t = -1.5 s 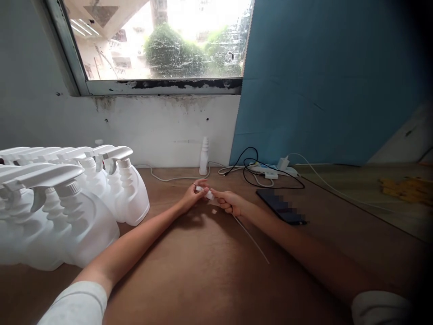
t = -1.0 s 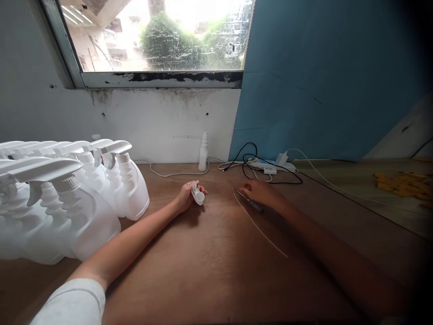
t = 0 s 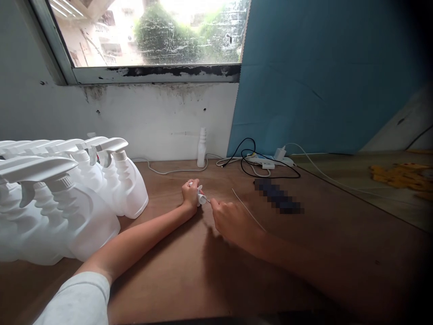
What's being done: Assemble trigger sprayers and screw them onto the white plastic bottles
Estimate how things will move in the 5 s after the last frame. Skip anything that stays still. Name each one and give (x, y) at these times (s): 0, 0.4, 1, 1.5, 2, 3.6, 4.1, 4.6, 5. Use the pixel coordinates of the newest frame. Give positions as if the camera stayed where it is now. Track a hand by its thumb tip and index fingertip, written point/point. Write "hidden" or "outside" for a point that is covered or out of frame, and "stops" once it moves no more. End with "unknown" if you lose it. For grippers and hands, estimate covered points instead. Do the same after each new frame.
white trigger sprayer head: (201, 196) (196, 193) (200, 196) (207, 186) (214, 185) stops
white trigger sprayer head: (113, 144) (113, 144) (113, 144) (113, 144) (113, 144) (247, 129) (262, 107) (362, 62) (256, 153)
white plastic bottle: (130, 189) (130, 189) (130, 189) (130, 189) (130, 189) (209, 159) (204, 155) (191, 150) (178, 147)
small screwdriver: (211, 202) (211, 202) (218, 201) (222, 203) (240, 192) (243, 195) stops
thin white dip tube: hidden hidden hidden hidden hidden hidden hidden (266, 136) (274, 214)
left hand: (198, 180)/(196, 186) (193, 179)/(192, 184) (206, 181)/(200, 187) (202, 177)/(198, 176) (202, 179)/(201, 180) (208, 180)/(189, 163) (192, 160)/(202, 171) (182, 157)/(184, 163) (182, 159)/(176, 160)
right hand: (220, 212)/(217, 213) (211, 203)/(210, 208) (214, 204)/(217, 210) (225, 204)/(224, 206) (241, 193)/(243, 195) (233, 120)/(233, 130) (249, 106)/(235, 118) (359, 64)/(329, 81) (251, 155)/(253, 163)

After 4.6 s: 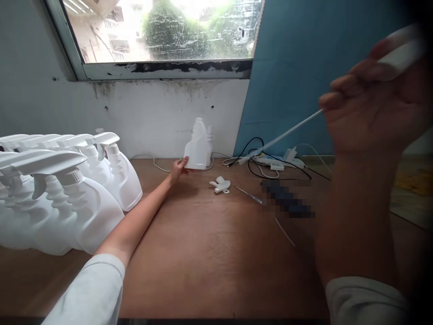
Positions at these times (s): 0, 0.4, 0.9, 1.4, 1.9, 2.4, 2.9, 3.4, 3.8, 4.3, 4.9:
white trigger sprayer head: (403, 52) (267, 153) (252, 169) (214, 192) (207, 194) (206, 192) (206, 191) (205, 195) (211, 191) (211, 194) (186, 163)
white plastic bottle: (198, 148) (185, 145) (189, 145) (190, 149) stops
small screwdriver: (251, 196) (251, 196) (251, 196) (245, 196) (239, 196) (233, 196) (219, 196) (230, 197) (236, 194) (235, 198) (242, 187)
thin white dip tube: (281, 135) (285, 218) (286, 228) (290, 234) (295, 241) stops
left hand: (189, 155)/(191, 161) (189, 157)/(183, 158) (195, 159)/(190, 155) (219, 188)/(217, 187) (211, 179)/(209, 191) (210, 178)/(206, 189) (209, 179)/(205, 190) (210, 180)/(204, 190) (220, 188)/(213, 192) (222, 193)/(216, 197) (186, 164)/(187, 160)
right hand: (399, 54)/(361, 74) (262, 155)/(263, 163) (250, 175)/(250, 175) (225, 202)/(223, 189) (238, 186)/(235, 185) (231, 196)/(229, 198) (225, 202)/(225, 209) (226, 198)/(225, 200) (235, 196)/(236, 198) (235, 204)/(236, 205) (245, 191)/(241, 189)

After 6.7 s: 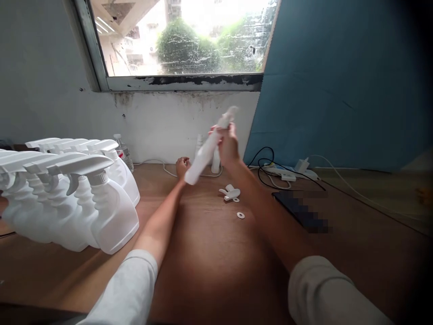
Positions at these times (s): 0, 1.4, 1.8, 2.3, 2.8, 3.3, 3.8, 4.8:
white trigger sprayer head: (228, 116) (309, 104) (310, 112) (279, 148) (267, 163) (265, 176) (261, 183) (231, 202)
white plastic bottle: (203, 158) (214, 175) (209, 174) (200, 158) (174, 152) (177, 154) (182, 153) (187, 155)
thin white dip tube: hidden hidden hidden hidden (267, 224) (273, 228) (271, 226) (272, 243)
right hand: (215, 127)/(220, 126) (293, 117)/(255, 109) (300, 130)/(279, 97) unknown

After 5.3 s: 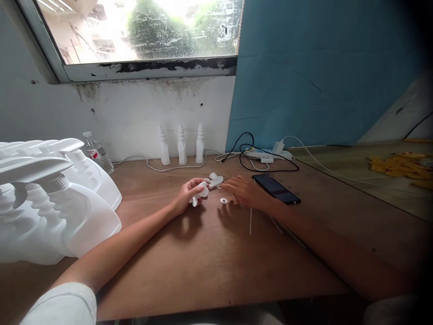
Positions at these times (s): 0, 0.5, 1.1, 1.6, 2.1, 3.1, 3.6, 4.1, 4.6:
white trigger sprayer head: (42, 168) (42, 168) (42, 168) (42, 168) (42, 168) (42, 168) (42, 168) (42, 168) (189, 84)
white plastic bottle: (88, 221) (88, 221) (88, 221) (88, 221) (88, 221) (88, 221) (88, 221) (88, 221) (156, 155)
small screwdriver: hidden (241, 183) (214, 205) (217, 207) (232, 192) (236, 190) (233, 193) stops
left hand: (206, 186)/(207, 182) (200, 176)/(202, 185) (200, 181)/(201, 186) (202, 183)/(202, 189) (207, 187)/(206, 193) (200, 183)/(204, 181) (204, 187)/(205, 180) (203, 186)/(204, 181) (205, 194)/(210, 188)
right hand: (230, 193)/(219, 188) (233, 183)/(234, 182) (213, 209)/(215, 217) (212, 206)/(213, 213) (224, 195)/(227, 200) (229, 190)/(231, 193) (238, 192)/(227, 191) (82, 196)/(91, 181) (185, 110)/(176, 111)

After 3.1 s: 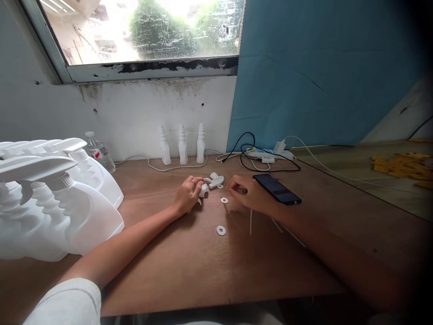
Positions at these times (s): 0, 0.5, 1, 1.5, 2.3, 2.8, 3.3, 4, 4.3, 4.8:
white trigger sprayer head: (202, 190) (203, 195) (202, 186) (202, 190) (195, 197) stops
white trigger sprayer head: (46, 167) (46, 167) (46, 167) (190, 85) (265, 73) (383, 18) (390, 12) (352, 23) (313, 39) (278, 46)
white plastic bottle: (92, 218) (92, 218) (92, 218) (157, 154) (186, 161) (162, 157) (154, 145) (170, 145) stops
thin white dip tube: hidden hidden hidden hidden hidden (265, 127) (260, 127) (252, 129) (249, 138) (252, 139)
left hand: (201, 183)/(205, 181) (205, 186)/(206, 180) (203, 185)/(205, 180) (206, 193)/(210, 188) (174, 159)/(181, 177) (153, 164)/(161, 174) (158, 153)/(152, 152) (176, 159)/(170, 156) (179, 162)/(170, 154) (168, 163)/(166, 160)
right hand: (229, 190)/(231, 192) (238, 192)/(227, 190) (85, 194)/(93, 180) (185, 110)/(176, 111) (256, 86)/(223, 103) (372, 47)/(359, 37) (384, 37)/(354, 41) (343, 50)/(328, 53) (315, 54)/(298, 60) (293, 39)/(264, 69)

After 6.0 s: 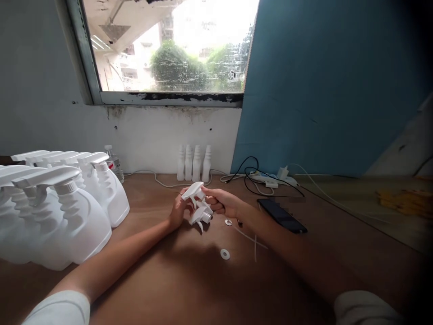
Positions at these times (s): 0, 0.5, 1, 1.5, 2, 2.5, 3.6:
white trigger sprayer head: (194, 192) (201, 211) (187, 210) (191, 213) (196, 215) stops
small screwdriver: (239, 221) (239, 221) (237, 212) (237, 200) (239, 209) (238, 203) (228, 219)
thin white dip tube: (245, 235) (273, 240) (262, 231) stops
white ring gasket: (225, 206) (225, 206) (225, 206) (225, 206) (228, 222) (238, 214) hidden
left hand: (191, 194)/(194, 189) (200, 203)/(201, 203) (191, 199)/(193, 205) (197, 199)/(196, 207) (199, 198)/(198, 205) (200, 198)/(199, 205) (198, 200)/(198, 210)
right hand: (199, 187)/(209, 198) (205, 199)/(218, 206) (238, 205)/(230, 201) (234, 201)/(235, 200) (233, 211)/(239, 212) (230, 204)/(235, 205) (217, 214)/(219, 219)

